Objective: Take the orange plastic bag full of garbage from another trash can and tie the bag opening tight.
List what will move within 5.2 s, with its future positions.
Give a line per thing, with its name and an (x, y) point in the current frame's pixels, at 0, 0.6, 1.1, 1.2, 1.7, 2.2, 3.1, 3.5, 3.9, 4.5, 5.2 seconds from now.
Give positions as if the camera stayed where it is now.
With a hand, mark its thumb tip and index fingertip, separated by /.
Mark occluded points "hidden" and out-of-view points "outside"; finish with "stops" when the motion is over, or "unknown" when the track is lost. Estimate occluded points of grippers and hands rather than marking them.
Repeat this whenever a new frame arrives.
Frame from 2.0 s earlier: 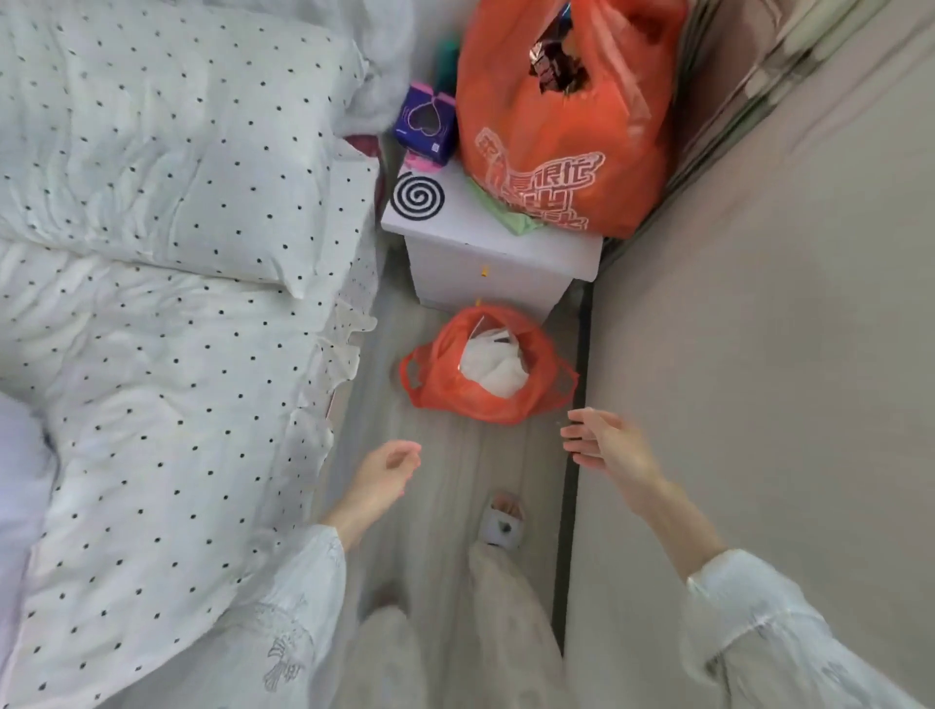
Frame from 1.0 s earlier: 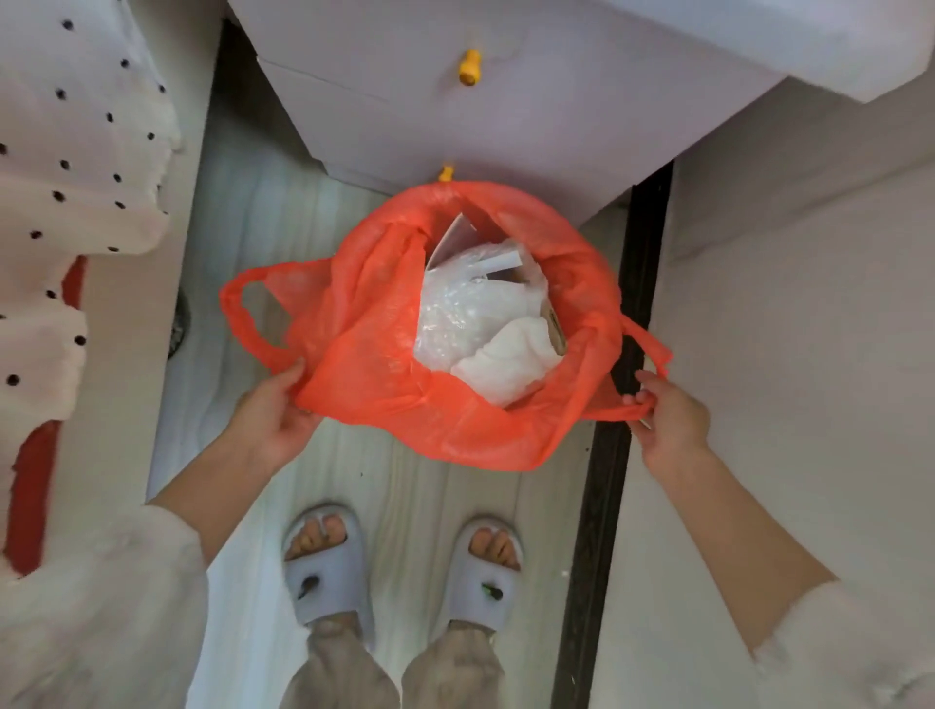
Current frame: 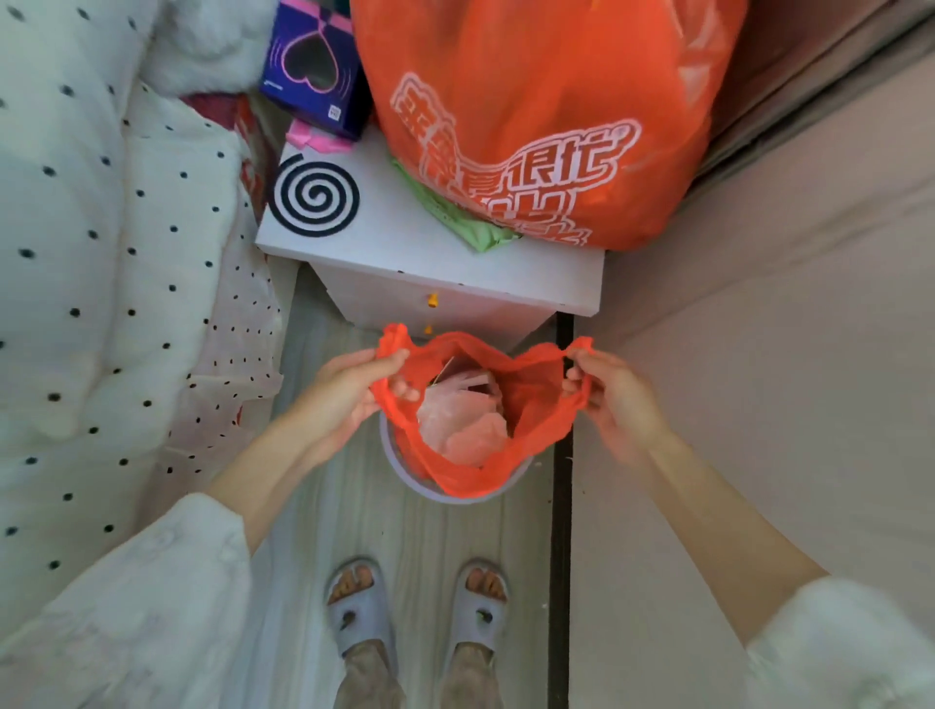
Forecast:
orange plastic garbage bag: (475, 412) (509, 447) hidden hidden hidden outside (409, 699) (387, 708) outside (407, 687) (414, 658)
right hand: (575, 353)/(565, 350) (703, 325)/(673, 304) unknown

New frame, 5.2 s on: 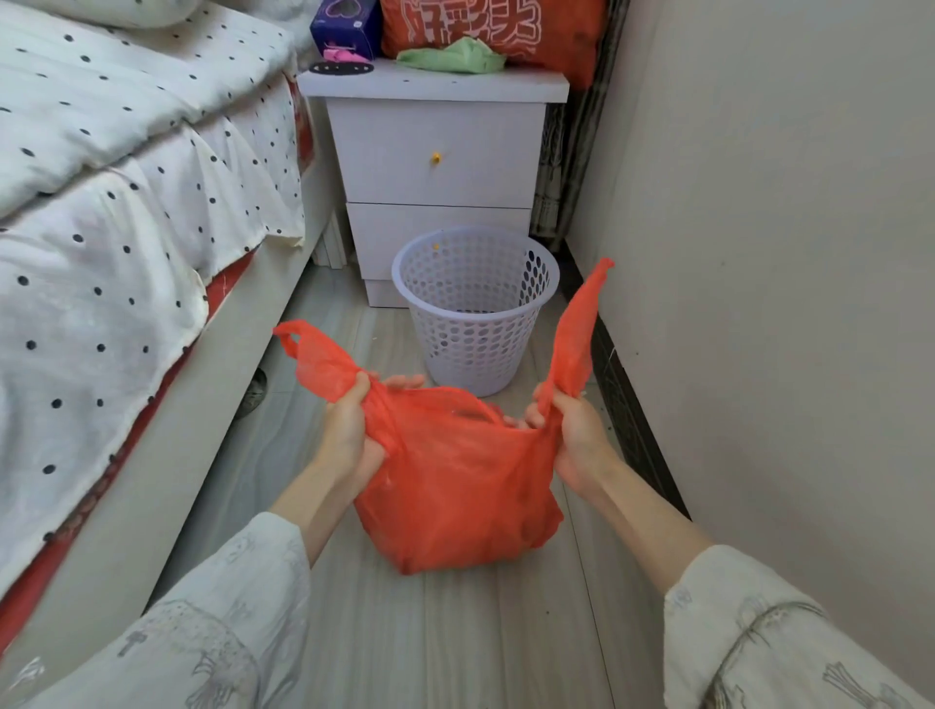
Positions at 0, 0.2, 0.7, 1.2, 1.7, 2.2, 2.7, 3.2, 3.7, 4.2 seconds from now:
orange plastic garbage bag: (459, 475) (456, 479) (457, 537) (442, 552) (439, 558) stops
left hand: (369, 370)/(380, 376) (374, 373)/(385, 381) (374, 392)/(381, 400) (373, 403)/(382, 431) (397, 388)/(415, 422) (447, 416)/(435, 454) (418, 439)/(413, 448) (427, 453)/(436, 462) (437, 434)/(436, 404) (379, 369)/(403, 386)
right hand: (536, 387)/(532, 398) (547, 381)/(552, 388) (523, 386)/(514, 392) (503, 418)/(502, 434) (505, 444)/(498, 454) (479, 386)/(452, 439) (462, 439)/(487, 468) (485, 442)/(484, 424) (482, 429)/(487, 423) (502, 388)/(464, 411)

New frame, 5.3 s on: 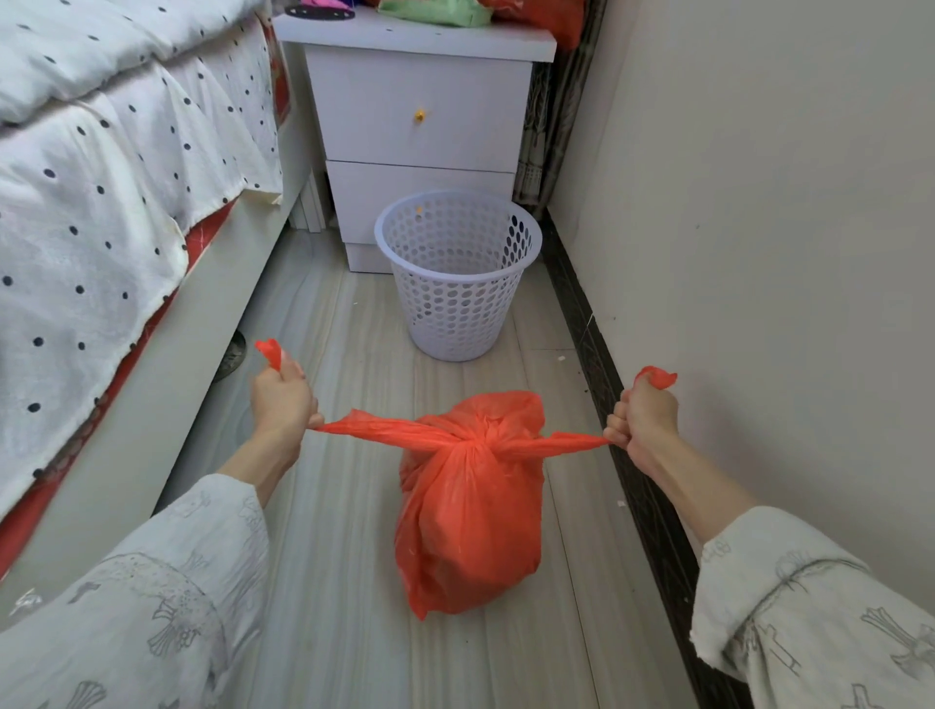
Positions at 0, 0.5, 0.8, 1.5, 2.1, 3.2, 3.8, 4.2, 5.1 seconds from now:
orange plastic garbage bag: (470, 504) (466, 532) (466, 536) (467, 508) (446, 520) (475, 518) (455, 529) (455, 536) (452, 550)
left hand: (278, 348)/(298, 376) (344, 355)/(353, 359) (415, 411)/(434, 421) (409, 335)/(418, 374) (442, 341)/(454, 369) (481, 408)/(444, 437) (478, 463)/(475, 444) (465, 450)/(473, 447) (471, 452)/(470, 451)
right hand: (639, 380)/(636, 398) (555, 376)/(560, 388) (557, 437)/(529, 460) (512, 377)/(522, 387) (431, 450)/(434, 451) (499, 398)/(492, 438) (482, 398)/(498, 432) (472, 429)/(471, 448) (486, 450)/(471, 444)

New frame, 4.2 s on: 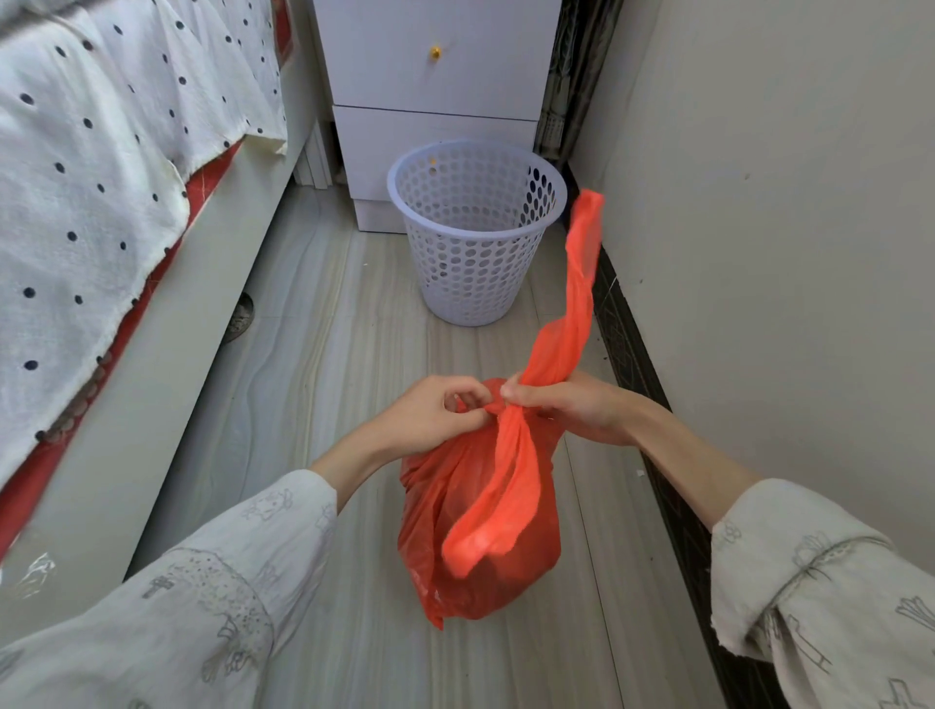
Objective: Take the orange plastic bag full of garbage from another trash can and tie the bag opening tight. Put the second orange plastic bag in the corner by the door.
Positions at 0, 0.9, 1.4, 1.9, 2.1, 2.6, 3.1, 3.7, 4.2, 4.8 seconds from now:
orange plastic garbage bag: (479, 504) (474, 518) (493, 487) (489, 474) (527, 461) (522, 468) (503, 382) hidden hidden hidden
left hand: (488, 416)/(498, 413) (494, 419)/(493, 418) (475, 424)/(481, 410) (506, 427)/(492, 438) (524, 428)/(506, 433) (533, 430)/(516, 439) (476, 400)/(464, 407) unknown
right hand: (497, 394)/(496, 415) (510, 416)/(493, 411) (491, 424)/(488, 405) (521, 393)/(530, 384) (542, 365)/(557, 359) (546, 374)/(570, 370) (520, 336)/(531, 337) unknown

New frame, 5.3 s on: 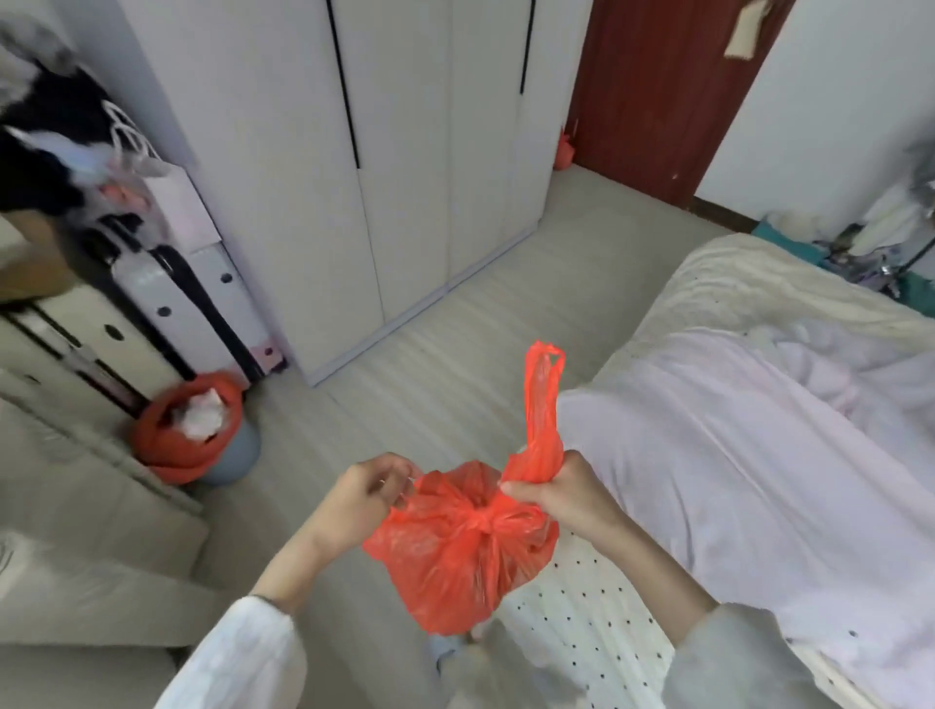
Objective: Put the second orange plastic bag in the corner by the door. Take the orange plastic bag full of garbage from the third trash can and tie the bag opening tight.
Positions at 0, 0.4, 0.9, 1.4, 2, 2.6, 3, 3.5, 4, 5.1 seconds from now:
orange plastic garbage bag: (465, 541) (443, 325) (486, 193) (549, 117) (627, 76) (647, 57) (639, 46) (596, 58) (552, 88) (535, 133)
left hand: (405, 465)/(422, 481) (370, 250)/(382, 260) (435, 137)/(443, 143) (526, 85)/(531, 89) (604, 55)/(608, 58) (627, 44)/(633, 44) (617, 46)/(624, 42) (576, 57)/(581, 57) (549, 97)/(550, 98) (542, 122)/(544, 122)
right hand: (501, 489)/(505, 482) (457, 279)/(460, 277) (503, 156)/(506, 156) (572, 94)/(573, 92) (642, 55)/(644, 60) (654, 41)/(657, 47) (642, 37)/(643, 40) (596, 52)/(599, 55) (554, 89)/(558, 82) (542, 113)/(541, 117)

